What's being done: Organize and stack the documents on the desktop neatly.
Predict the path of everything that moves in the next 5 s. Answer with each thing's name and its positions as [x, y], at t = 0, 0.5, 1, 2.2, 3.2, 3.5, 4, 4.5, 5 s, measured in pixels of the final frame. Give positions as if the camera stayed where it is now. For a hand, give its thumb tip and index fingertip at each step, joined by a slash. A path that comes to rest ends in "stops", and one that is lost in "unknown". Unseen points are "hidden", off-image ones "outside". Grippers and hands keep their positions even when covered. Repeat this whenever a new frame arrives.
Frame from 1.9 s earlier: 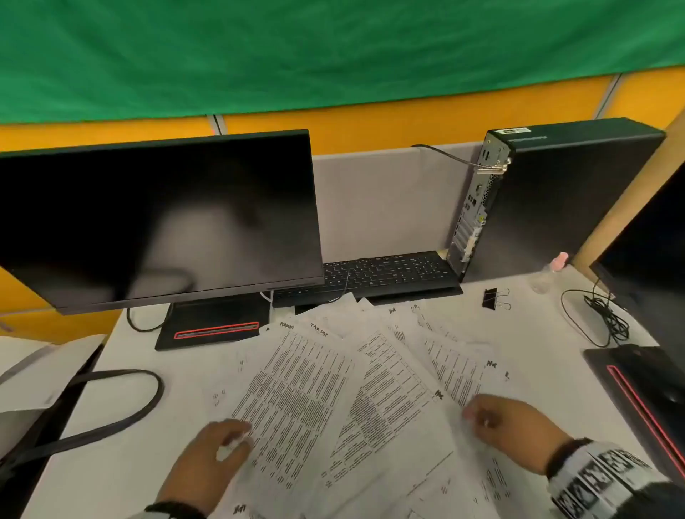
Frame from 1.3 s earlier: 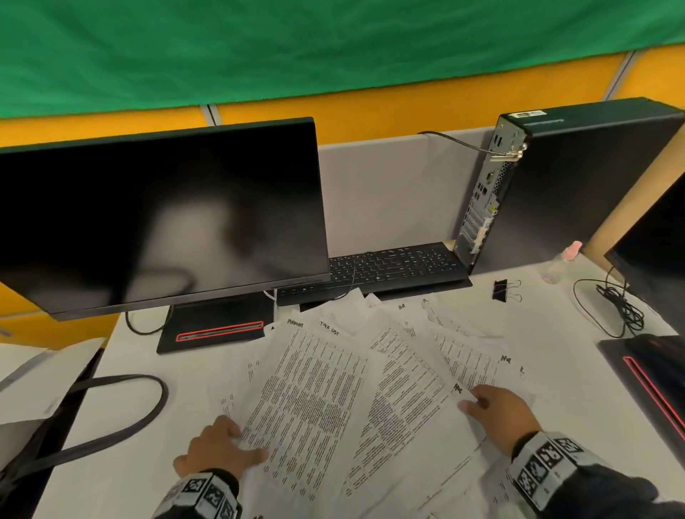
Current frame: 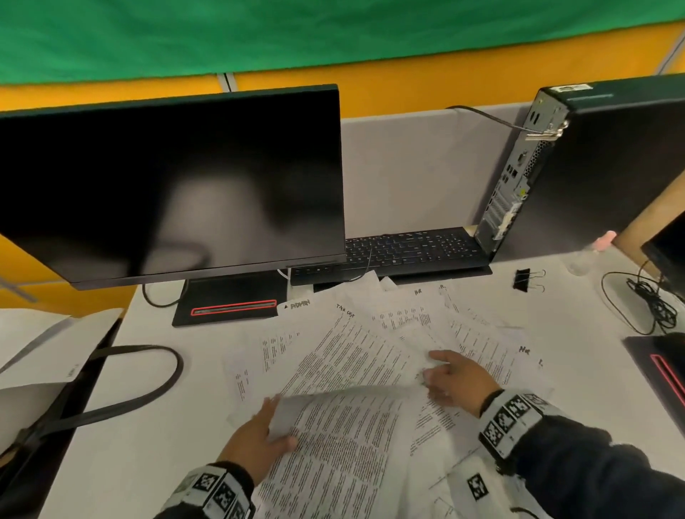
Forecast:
thick stack of printed documents: [340, 452] [338, 432] [346, 455] [310, 402] [382, 378] [393, 368] [414, 365] [469, 369] [508, 379]
left hand: [298, 435]/[280, 393] [275, 404]/[266, 374] [299, 424]/[297, 417] [264, 388]/[256, 375] [330, 356]/[324, 339] [336, 352]/[337, 333] [326, 389]/[348, 362] [303, 436]/[312, 423] [351, 388]/[343, 382]
right hand: [428, 376]/[426, 355] [419, 382]/[409, 378] [455, 394]/[455, 369] [477, 384]/[470, 376] [483, 333]/[468, 312] [452, 349]/[452, 325] [479, 370]/[470, 345] [538, 373]/[526, 354] [576, 376]/[564, 362]

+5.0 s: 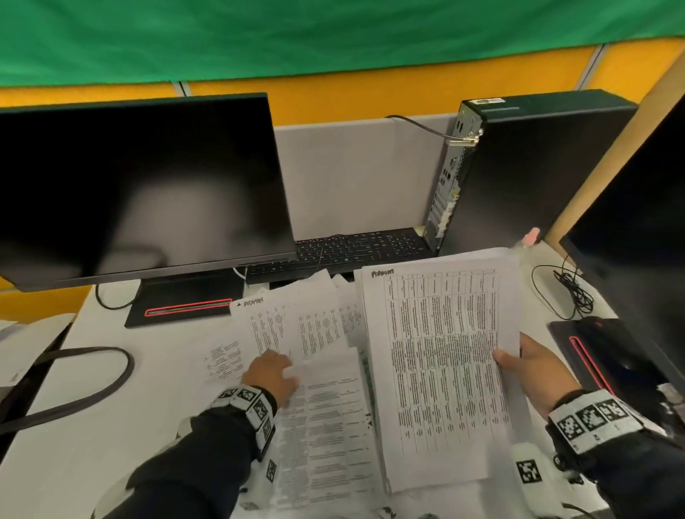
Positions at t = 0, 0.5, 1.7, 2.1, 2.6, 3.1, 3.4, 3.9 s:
thick stack of printed documents: [441, 362] [470, 346] [435, 346] [372, 356] [352, 350] [348, 365] [339, 350] [348, 352]
left hand: [298, 377]/[291, 373] [295, 361]/[278, 352] [297, 348]/[296, 342] [278, 337]/[283, 345] [309, 356]/[297, 335] [292, 351]/[289, 334] [278, 335]/[273, 322] [294, 348]/[288, 331]
right hand: [493, 353]/[483, 342] [508, 333]/[504, 330] [484, 336]/[474, 330] [415, 340]/[419, 330] [408, 336]/[397, 328] [409, 320]/[403, 330] [434, 282]/[402, 287] [398, 322]/[395, 310]

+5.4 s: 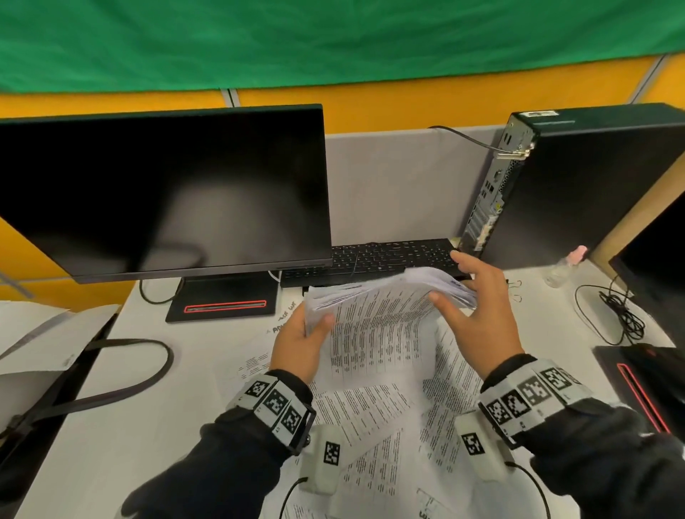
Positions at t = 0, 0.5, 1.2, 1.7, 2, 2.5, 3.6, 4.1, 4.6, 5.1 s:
thick stack of printed documents: [377, 326] [387, 313] [382, 329] [413, 385] [434, 403] [438, 413] [420, 394] [401, 388] [432, 410] [433, 412]
left hand: [334, 308]/[332, 301] [323, 301]/[326, 288] [327, 331]/[327, 313] [309, 382]/[313, 358] [296, 387]/[266, 379] [283, 365]/[270, 354] [309, 355]/[314, 352] [338, 360]/[343, 356] [308, 395]/[301, 352] [297, 376]/[281, 349]
right hand: [430, 291]/[451, 248] [463, 288]/[459, 278] [435, 332]/[430, 308] [462, 365]/[453, 350] [481, 398]/[480, 391] [482, 401]/[481, 403] [474, 389]/[465, 383] [455, 376]/[453, 360] [485, 399]/[492, 398] [484, 403]/[486, 405]

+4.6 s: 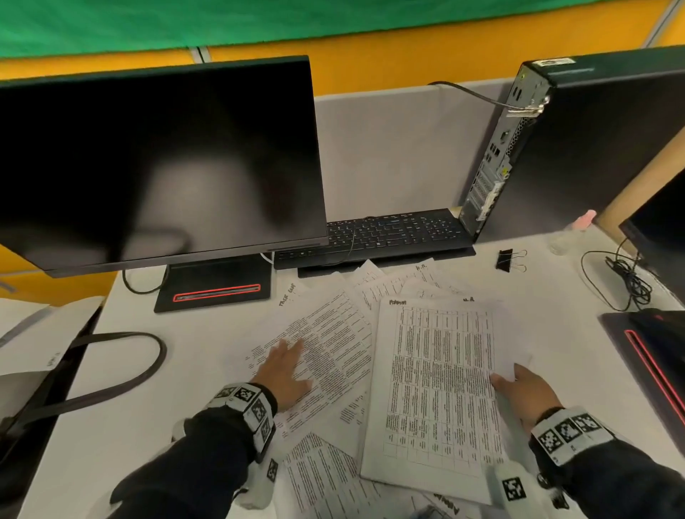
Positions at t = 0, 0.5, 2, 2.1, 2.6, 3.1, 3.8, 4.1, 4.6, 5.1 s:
thick stack of printed documents: [439, 387] [439, 389] [441, 392] [440, 392] [441, 401] [391, 348] [404, 330] [401, 325] [391, 319] [392, 327]
left hand: [311, 381]/[301, 337] [298, 362]/[280, 335] [255, 325]/[258, 324] [247, 308]/[253, 308] [246, 278]/[222, 235] [320, 311]/[306, 301] [333, 317]/[320, 303] [332, 305]/[320, 291] [316, 287]/[310, 274] [329, 320]/[315, 310]
right hand: [493, 374]/[499, 372] [492, 378]/[493, 379] [487, 381]/[496, 378] [486, 382]/[497, 377] [483, 372]/[493, 367] [448, 335]/[438, 319] [459, 311]/[479, 278] [460, 270]/[481, 223] [457, 286]/[471, 257] [445, 303]/[451, 283]

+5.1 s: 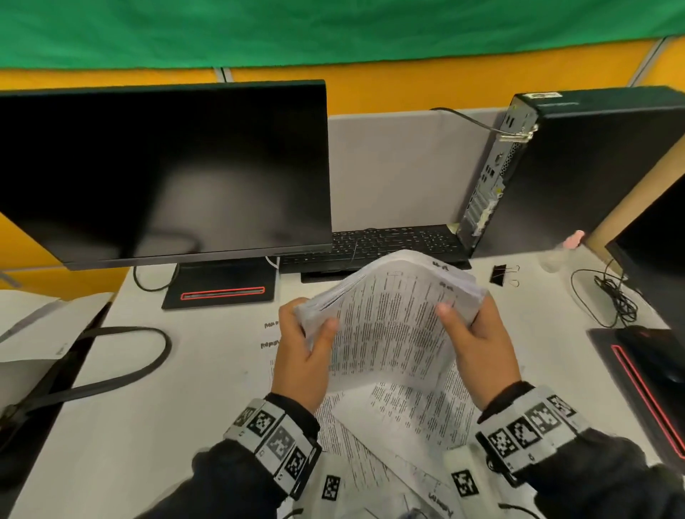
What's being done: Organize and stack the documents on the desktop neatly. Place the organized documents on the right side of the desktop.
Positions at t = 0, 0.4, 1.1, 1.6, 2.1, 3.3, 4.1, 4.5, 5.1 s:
thick stack of printed documents: [390, 321] [389, 321] [380, 328] [387, 304] [380, 323] hidden [563, 368] stops
thin bunch of printed sheets: [401, 423] [401, 423] [401, 423] [401, 423] [401, 423] [401, 423] [401, 423] [464, 391] [377, 428]
left hand: [332, 313]/[320, 303] [335, 323]/[323, 308] [322, 324]/[324, 313] [323, 316]/[315, 304] [318, 327]/[320, 309] unknown
right hand: [439, 302]/[444, 283] [472, 254]/[459, 261] [437, 275]/[463, 237] [441, 303]/[434, 287] [444, 314]/[435, 302] unknown

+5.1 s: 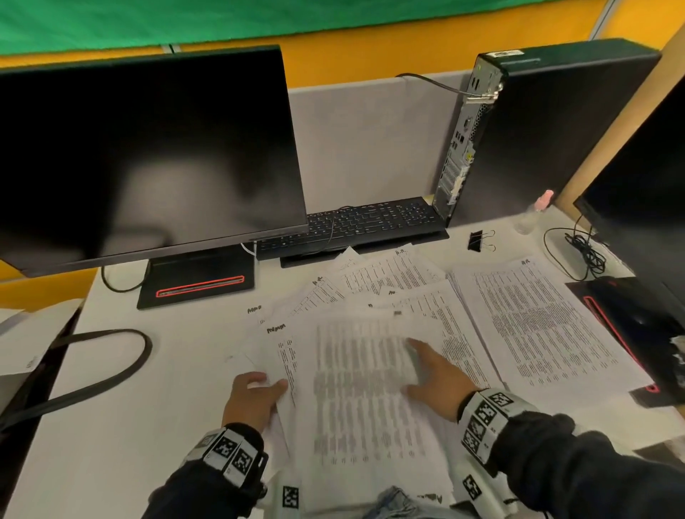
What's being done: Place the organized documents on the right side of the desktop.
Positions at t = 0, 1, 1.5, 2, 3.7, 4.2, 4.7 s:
thin bunch of printed sheets: [362, 391] [337, 429] [339, 431] [329, 370] [346, 434] [356, 423] [322, 405]
left hand: [285, 380]/[269, 377] [310, 421]/[308, 395] [311, 428]/[309, 384] [282, 368]/[282, 346] [326, 402]/[326, 405] unknown
right hand: [400, 386]/[407, 337] [444, 349]/[436, 331] [442, 353]/[450, 331] [419, 339]/[409, 332] [453, 371]/[453, 368] [444, 380]/[440, 373] [455, 332]/[454, 338]

